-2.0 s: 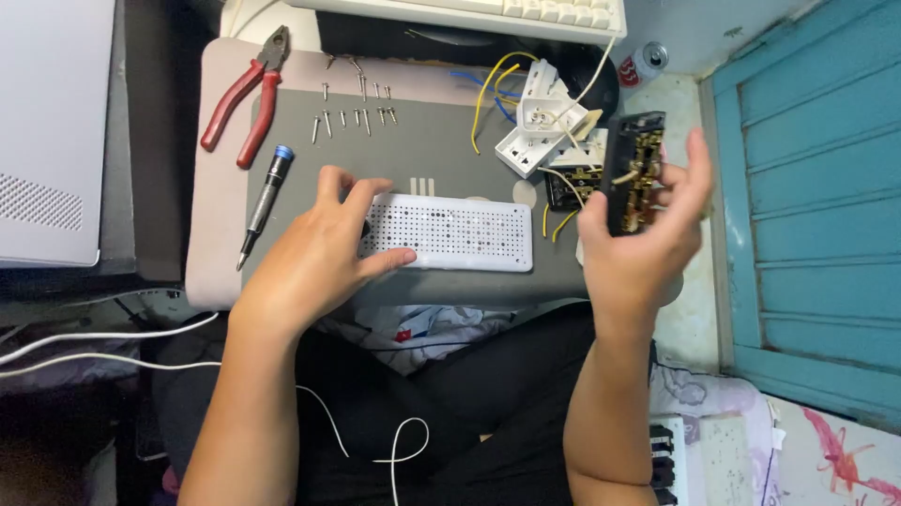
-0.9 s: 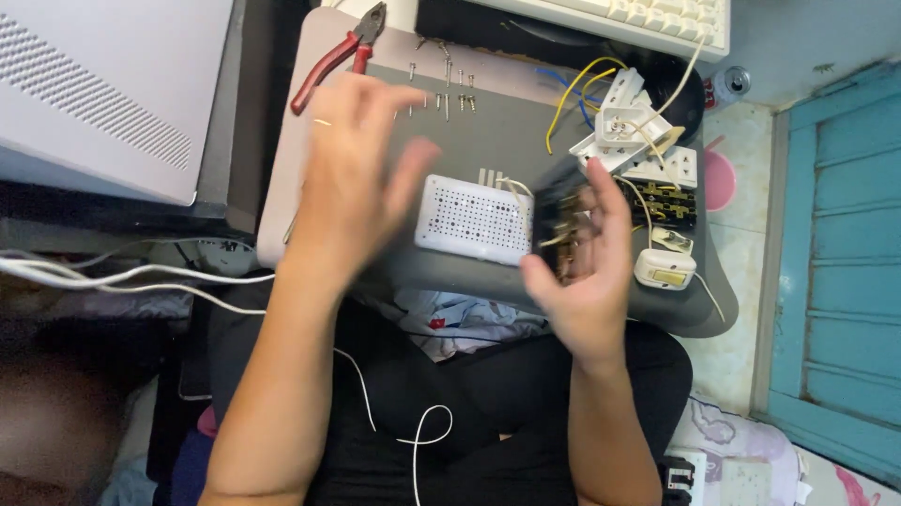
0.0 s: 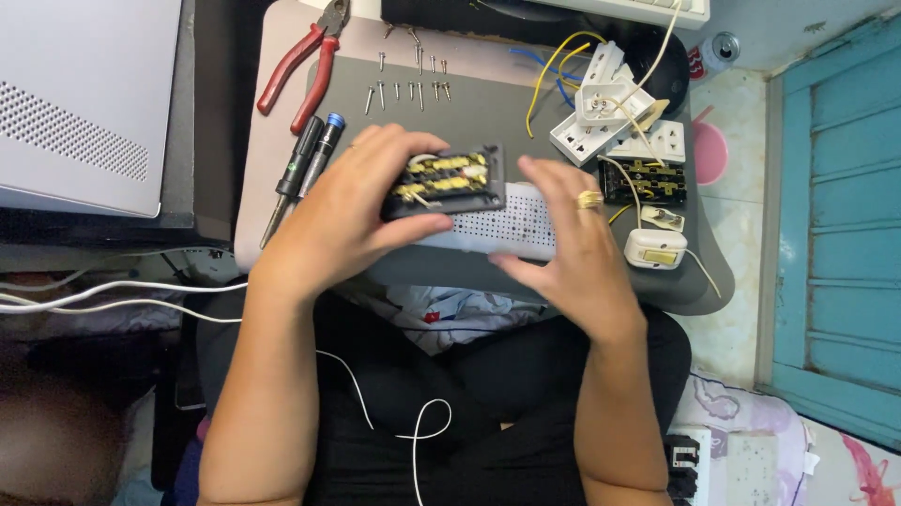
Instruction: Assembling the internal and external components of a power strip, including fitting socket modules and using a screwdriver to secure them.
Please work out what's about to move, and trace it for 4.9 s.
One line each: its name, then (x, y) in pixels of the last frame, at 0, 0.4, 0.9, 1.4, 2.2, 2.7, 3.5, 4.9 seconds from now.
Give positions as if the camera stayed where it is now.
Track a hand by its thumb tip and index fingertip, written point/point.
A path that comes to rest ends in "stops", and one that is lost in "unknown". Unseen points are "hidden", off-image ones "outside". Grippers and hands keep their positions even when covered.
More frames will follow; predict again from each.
black socket module with brass contacts: (443, 181) (426, 166) (389, 144) (413, 145) (396, 150) (423, 183) (432, 186) (414, 165)
white perforated plastic board: (486, 219) (488, 222) (500, 219) (525, 199) (587, 230) (579, 235) (577, 246) (579, 222)
left hand: (447, 227)/(445, 151) (427, 205)/(425, 146) (416, 204)/(411, 136) (449, 179)/(438, 147) (433, 157)/(430, 149) (443, 166)/(435, 166) (460, 208)/(462, 181) (461, 194)/(465, 187)
right hand: (498, 255)/(524, 162) (526, 267)/(526, 177) (529, 276)/(589, 187) (657, 254)/(678, 166) (576, 250)/(667, 147) (555, 278)/(660, 153) (536, 300)/(642, 165) (598, 239)/(626, 141)

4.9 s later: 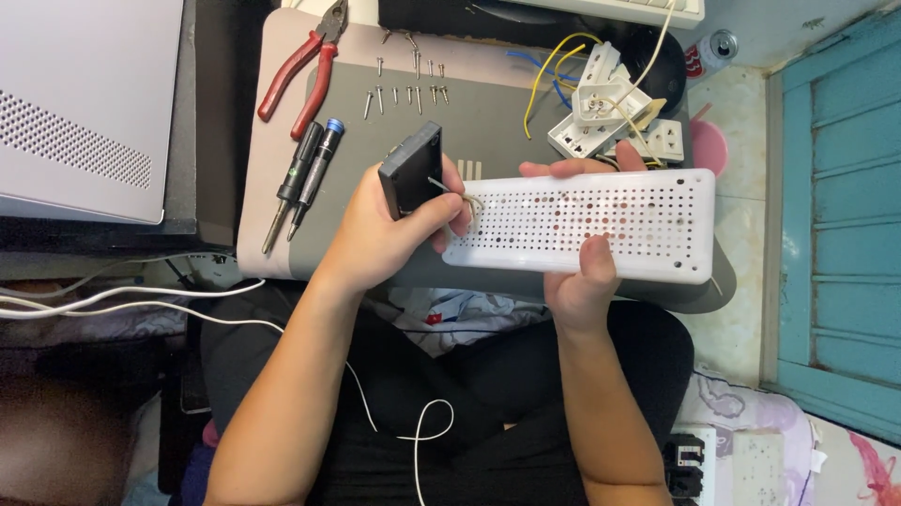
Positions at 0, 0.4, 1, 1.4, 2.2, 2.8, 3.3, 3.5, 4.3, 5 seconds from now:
black socket module with brass contacts: (412, 170) (417, 172) (421, 168) (428, 181) (496, 223) (514, 222) (530, 229) (520, 223) (496, 202) (494, 207)
white perforated plastic board: (577, 225) (579, 225) (580, 227) (587, 219) (590, 220) (596, 213) (602, 216) (608, 208) (609, 144) (605, 157)
left hand: (460, 198)/(463, 192) (462, 202)/(468, 195) (460, 197)/(468, 187) (458, 216)/(466, 203) (526, 262)/(484, 183) (529, 259)/(511, 178) (530, 267)/(524, 190) (519, 260)/(515, 189) (508, 254)/(505, 186) (521, 270)/(505, 185)
right hand: (596, 242)/(624, 143) (599, 245)/(628, 146) (600, 254)/(628, 146) (640, 242)/(633, 142) (593, 236)/(617, 147) (684, 213)/(634, 152) (680, 219)/(628, 156) (693, 209)/(642, 153) (630, 247)/(630, 148) (519, 241)/(526, 219)

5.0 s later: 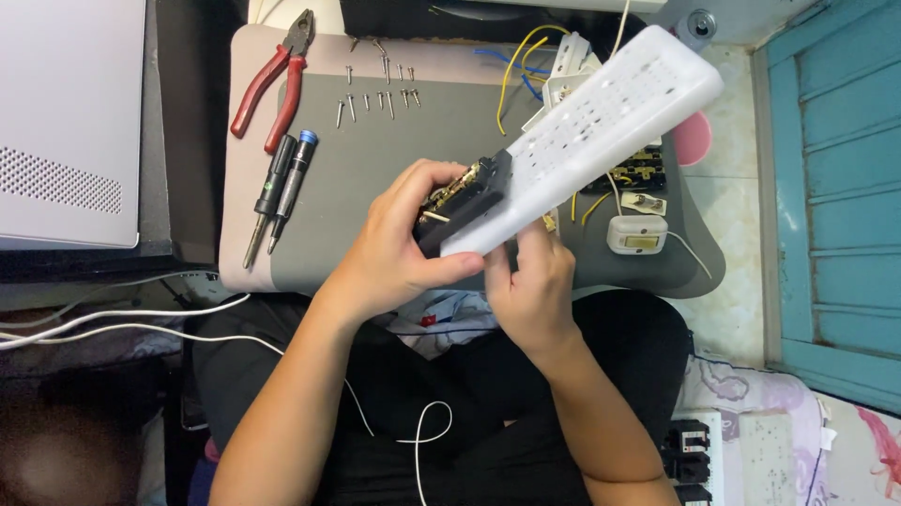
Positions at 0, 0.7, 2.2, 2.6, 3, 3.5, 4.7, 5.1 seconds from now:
black socket module with brass contacts: (462, 202) (487, 215) (503, 218) (504, 216) (514, 214) (514, 218) stops
white perforated plastic board: (570, 145) (596, 152) (578, 157) (574, 154) (578, 149) stops
left hand: (492, 264)/(472, 180) (515, 264)/(475, 175) (517, 234)/(476, 197) (517, 232)/(476, 195) (517, 247)/(484, 191) (519, 247)/(482, 196) (523, 251)/(479, 205) (518, 244)/(481, 200)
right hand: (496, 235)/(501, 213) (583, 231)/(561, 171) (490, 223)/(528, 158) (477, 229)/(514, 169) (498, 226)/(534, 176) (504, 226)/(528, 181) stops

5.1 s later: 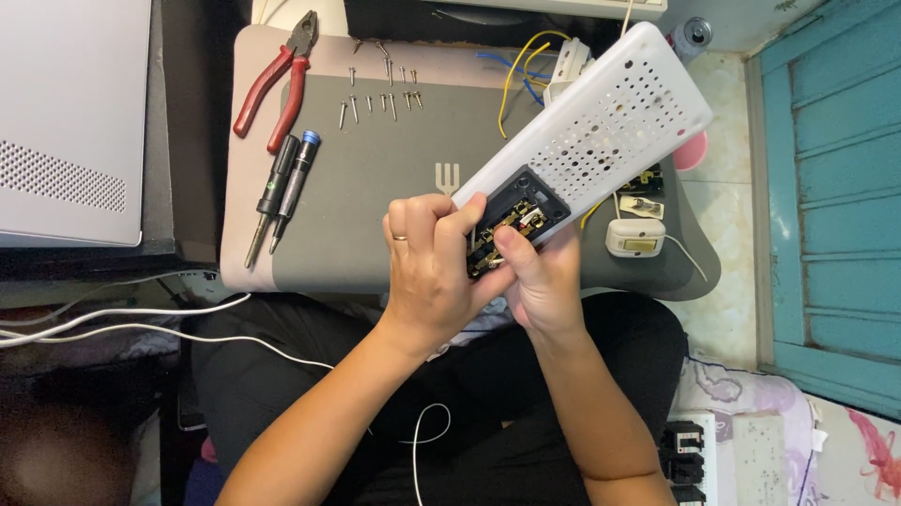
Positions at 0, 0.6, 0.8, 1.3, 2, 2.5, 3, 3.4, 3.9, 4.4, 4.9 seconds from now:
black socket module with brass contacts: (514, 221) (525, 213) (550, 205) (534, 211) (513, 213) (518, 220) (513, 227) (506, 216) (508, 217) (479, 202) (428, 225)
white perforated plastic board: (576, 148) (590, 137) (619, 147) (611, 149) (610, 166) (606, 160) (599, 172) (606, 166) (611, 168) (620, 166) (627, 190)
left hand: (517, 243)/(481, 199) (529, 261)/(500, 186) (497, 275)/(508, 195) (532, 262)/(503, 183) (518, 267)/(497, 190) (519, 264)/(494, 197) (530, 272)/(494, 198) (525, 262)/(491, 195) (524, 263)/(498, 199) (506, 264)/(488, 195) (486, 254)/(455, 212)
right hand: (504, 227)/(524, 182) (519, 221)/(539, 174) (557, 209)/(568, 164) (528, 219)/(542, 179) (613, 224)/(570, 148) (534, 234)/(529, 161) (624, 217)/(547, 165) (625, 215)/(560, 155) (615, 222)/(573, 156) (641, 225)/(574, 155) (584, 260)/(567, 169)

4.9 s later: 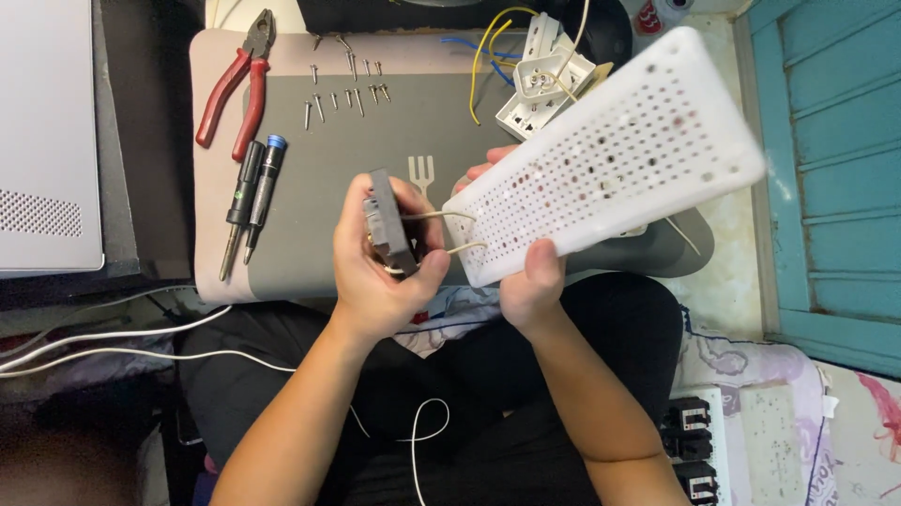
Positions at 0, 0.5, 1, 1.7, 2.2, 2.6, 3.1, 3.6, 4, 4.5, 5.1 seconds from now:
black socket module with brass contacts: (387, 224) (351, 240) (334, 280) (380, 320) (396, 292) (399, 276) (421, 293) (445, 232) (472, 226) (482, 213) (483, 214)
white perforated plastic board: (591, 170) (606, 177) (561, 187) (581, 188) (592, 183) (599, 205) (618, 191) (551, 221) (538, 172) (542, 153) (544, 149)
left hand: (449, 249)/(415, 208) (421, 252)/(377, 221) (414, 254)/(368, 240) (452, 275)/(402, 270) (458, 276)/(425, 259) (466, 263)/(434, 247) (482, 307)/(465, 275) (486, 269)/(429, 198) (495, 237)/(448, 189) (488, 236)/(455, 183) (487, 240)/(454, 189)
right hand: (550, 248)/(532, 153) (571, 251)/(553, 152) (539, 262)/(509, 171) (580, 234)/(520, 163) (536, 268)/(520, 160) (537, 283)/(539, 169) (570, 272)/(565, 160) (506, 286)/(520, 165) (458, 252)/(501, 193) (474, 221)/(518, 157) (480, 217)/(521, 157)

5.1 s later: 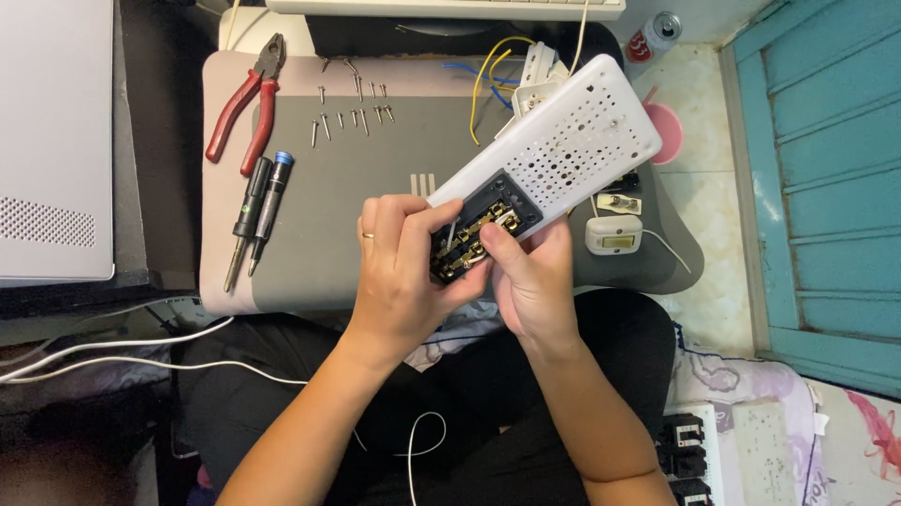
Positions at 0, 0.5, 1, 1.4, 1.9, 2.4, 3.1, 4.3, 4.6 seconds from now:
black socket module with brass contacts: (483, 226) (484, 228) (482, 228) (479, 229) (481, 226) (514, 210) (520, 206) stops
white perforated plastic board: (541, 166) (542, 165) (541, 164) (540, 162) (540, 161) (572, 161) (569, 156) (583, 153) (584, 153)
right hand: (480, 229)/(519, 173) (488, 228)/(520, 181) (480, 234)/(520, 177) (481, 234)/(517, 181) (488, 237)/(516, 178) (523, 210)/(581, 155) (540, 207)/(580, 156) (527, 212)/(588, 154) (526, 214)/(588, 155)

